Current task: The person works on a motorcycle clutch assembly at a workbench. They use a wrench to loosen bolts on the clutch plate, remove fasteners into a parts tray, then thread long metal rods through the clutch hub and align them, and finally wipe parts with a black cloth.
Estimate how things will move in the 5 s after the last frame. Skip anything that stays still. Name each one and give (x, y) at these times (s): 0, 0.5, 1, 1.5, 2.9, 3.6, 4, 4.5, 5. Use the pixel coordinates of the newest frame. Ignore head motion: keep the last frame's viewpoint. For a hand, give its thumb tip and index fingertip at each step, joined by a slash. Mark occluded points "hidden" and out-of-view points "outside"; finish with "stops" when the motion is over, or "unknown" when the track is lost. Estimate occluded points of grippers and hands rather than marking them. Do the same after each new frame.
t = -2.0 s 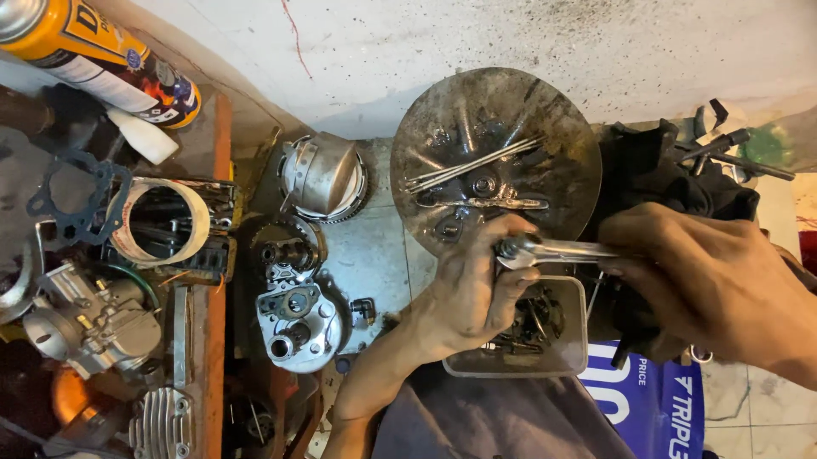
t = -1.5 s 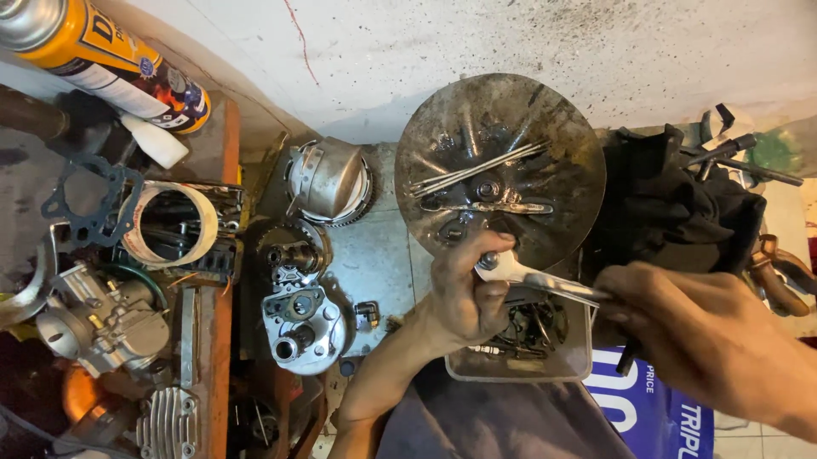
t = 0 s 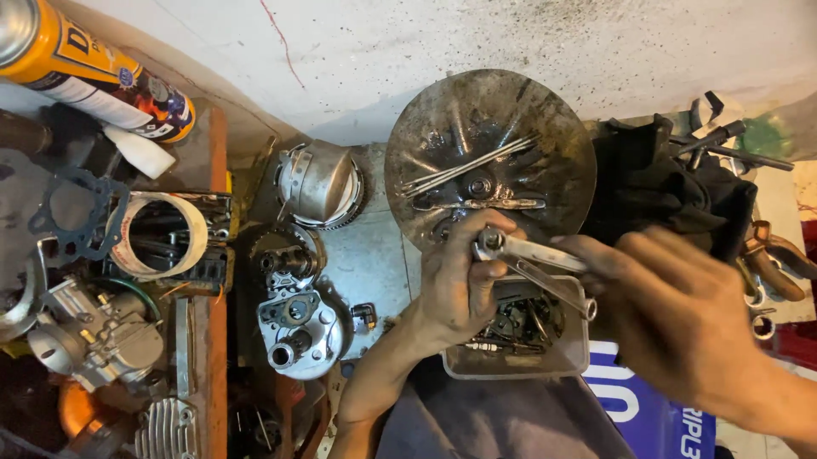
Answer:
silver combination wrench: (549, 256) (555, 269) (557, 265) (568, 263) (582, 277) (569, 273) (572, 282) (575, 263) (575, 260)
silver combination wrench: (549, 283) (549, 258) (543, 276) (560, 274) (566, 287) (558, 282) (567, 296) (560, 279) (545, 263)
long metal stud rod with nuts: (492, 241) (504, 240) (503, 243) (512, 239) (519, 258) (520, 248) (517, 260) (509, 252) (472, 247)
left hand: (498, 268)/(501, 217) (516, 252)/(503, 216) (517, 264)/(505, 222) (526, 267)/(518, 222) (533, 285)/(524, 243) (536, 265)/(535, 225) (525, 292)/(540, 248) (510, 263)/(517, 234) (499, 240)/(503, 216)
right hand: (606, 288)/(579, 233) (599, 307)/(583, 255) (602, 296)/(583, 241) (622, 296)/(597, 235) (589, 303)/(590, 227) (631, 327)/(591, 246) (585, 319)/(647, 298) (576, 278)/(614, 285) (554, 270)/(560, 268)

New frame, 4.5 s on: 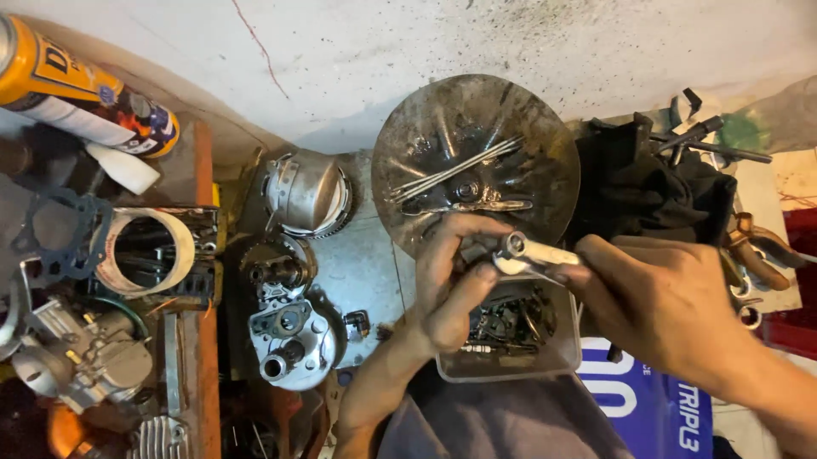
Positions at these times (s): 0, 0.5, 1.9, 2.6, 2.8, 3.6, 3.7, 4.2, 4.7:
silver combination wrench: (555, 256) (552, 254) (530, 250) (491, 300) (470, 303) (502, 291) stops
silver combination wrench: (543, 273) (524, 259) (527, 294) (488, 311) (472, 314) (512, 300) stops
long metal stud rod with nuts: (492, 249) (455, 246) (445, 265) (406, 232) (393, 238) (420, 234) (425, 238) (447, 243) (461, 238)
black cloth: (651, 198) (651, 198) (651, 198) (651, 198) (651, 198) (651, 198) (651, 198) (707, 238) (692, 243)
left hand: (493, 260)/(499, 230) (481, 237)/(484, 214) (527, 296)/(509, 265) (420, 231)/(429, 215) (404, 227)/(417, 208) (439, 231)/(435, 209) (448, 238)/(446, 216) (464, 244)/(461, 224) (482, 240)/(479, 220)
right hand: (560, 271)/(598, 275) (539, 264)/(545, 262) (517, 264)/(499, 264) (512, 315)/(511, 296) (507, 315)/(488, 286) (611, 264)/(602, 251) (730, 180)/(723, 175) (661, 202)/(721, 165) (691, 210)/(686, 213)

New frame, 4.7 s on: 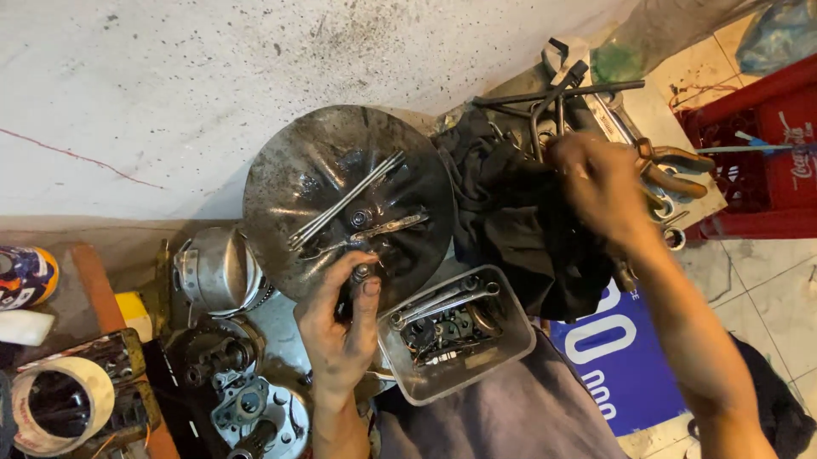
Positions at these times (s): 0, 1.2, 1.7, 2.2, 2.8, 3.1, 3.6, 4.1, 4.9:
long metal stud rod with nuts: (354, 283) (370, 288) (339, 312) (194, 429) (216, 328) (175, 300) hidden hidden outside
dark T-handle socket wrench: (562, 93) (620, 108) (589, 145) (553, 188) (509, 243) (490, 227) (327, 243) (255, 334) outside
black cloth: (530, 217) (509, 227) stops
left hand: (373, 277)/(365, 257) (391, 278)/(387, 256) (391, 274)/(389, 244) (297, 337)/(267, 319) (338, 294)/(320, 282) (341, 282)/(323, 269) unknown
right hand: (566, 157)/(566, 160) (713, 32)/(723, 14) unknown

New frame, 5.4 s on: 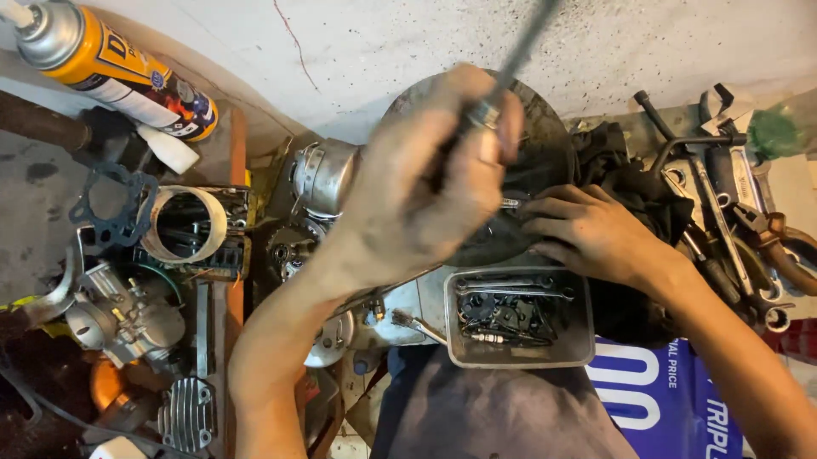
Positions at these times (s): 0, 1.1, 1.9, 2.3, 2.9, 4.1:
long metal stud rod with nuts: (526, 45) outside outside outside hidden (405, 64)
dark T-handle socket wrench: (408, 229) (479, 239) (494, 245) (495, 222) (534, 224) (479, 231)
left hand: (494, 149)/(485, 153) (497, 184)/(516, 184) (500, 208)/(517, 199) (415, 28)/outside outside (515, 124)/(514, 132)
right hand: (537, 253)/(524, 229) (570, 249)/(560, 229) (538, 117)/(517, 69) (528, 129)/(530, 78) (527, 222)/(536, 157) (689, 232)/(687, 194)

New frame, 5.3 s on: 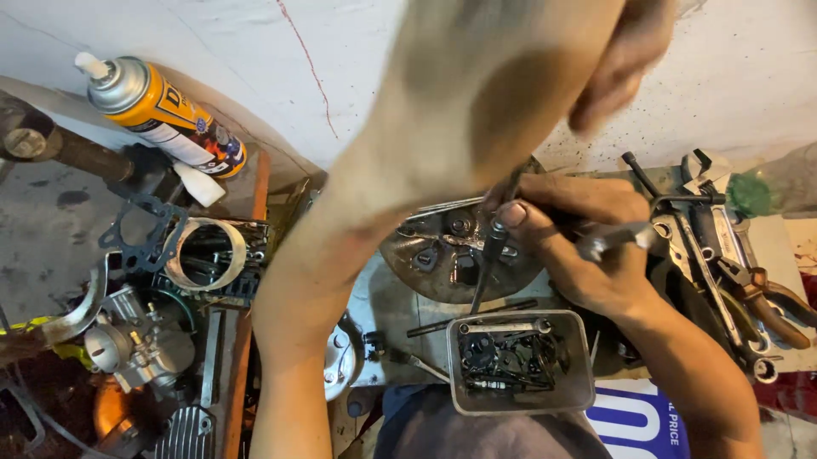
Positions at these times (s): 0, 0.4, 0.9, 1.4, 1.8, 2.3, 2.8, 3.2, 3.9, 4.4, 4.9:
silver combination wrench: (613, 238) (594, 258) (597, 265) (594, 284) (593, 273) (499, 220) stops
long metal stud rod with nuts: (511, 189) (531, 71) (493, 86) (476, 83) (475, 118) (474, 134) (474, 130) (454, 117) (465, 101) (475, 87) (459, 90)
dark T-handle socket wrench: (483, 278) (474, 280) (482, 277) (477, 279) (475, 287) (475, 267) (475, 277) (507, 259) (486, 260) (554, 254) (541, 247)
clear plastic parts tray: (518, 362) (518, 362) (518, 362) (518, 362) (518, 362) (518, 362) (515, 366) (521, 376) (535, 377) (768, 256) (691, 167)
left hand: (581, 49)/(587, 66) (500, 151)/(540, 141) (469, 154)/(506, 172) (466, 175)/(503, 192) (460, 198)/(503, 199) (469, 192)/(511, 175) (463, 187)/(502, 161) (449, 165)/(495, 163) (462, 146)/(488, 152) (499, 162)/(510, 166) (487, 177)/(510, 175)
right hand: (513, 209)/(499, 185) (528, 218)/(530, 196) (562, 249)/(550, 197) (552, 279)/(557, 216) (547, 281)/(539, 219) (549, 368)/(539, 343) (531, 348)/(525, 323) (550, 362)/(528, 323) (566, 348)/(540, 315) outside (753, 172)/(750, 157)

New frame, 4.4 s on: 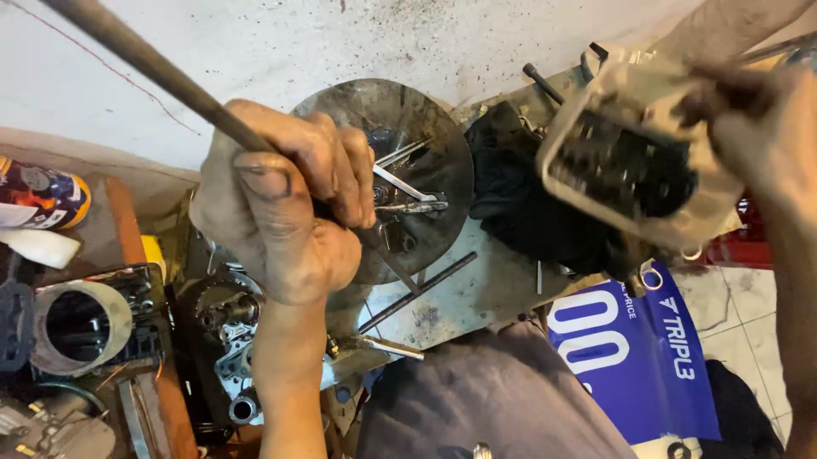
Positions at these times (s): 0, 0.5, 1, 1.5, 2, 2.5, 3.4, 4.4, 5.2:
long metal stud rod with nuts: (192, 96) (184, 102) (150, 155) (262, 170) hidden hidden hidden (226, 129) (320, 56)
dark T-handle socket wrench: (389, 259) (375, 254) (354, 290) (331, 338) (321, 302) (322, 288) (398, 276) hidden (375, 330)
clear plastic parts tray: (645, 150) (566, 79) (503, 97) stops
small metal-handled brush: (391, 348) (391, 348) (391, 348) (391, 348) (391, 348) (400, 384) (456, 269) (435, 321) (534, 143)
left hand: (255, 187)/(316, 168) (268, 202)/(322, 178) (260, 266)/(328, 219) (257, 228)/(333, 186) (222, 150)/(307, 122) (260, 135)/(319, 82) (256, 114)/(331, 129) (265, 267)/(328, 239) (326, 158)/(377, 186)
right hand: (692, 95)/(680, 73) (622, 66)/(615, 52) (463, 213)/(438, 195) (364, 226)/(340, 206) (473, 262)/(460, 257) (427, 375)/(411, 357) (425, 294)/(416, 278) (443, 329)/(412, 310) (471, 131)/(461, 109)

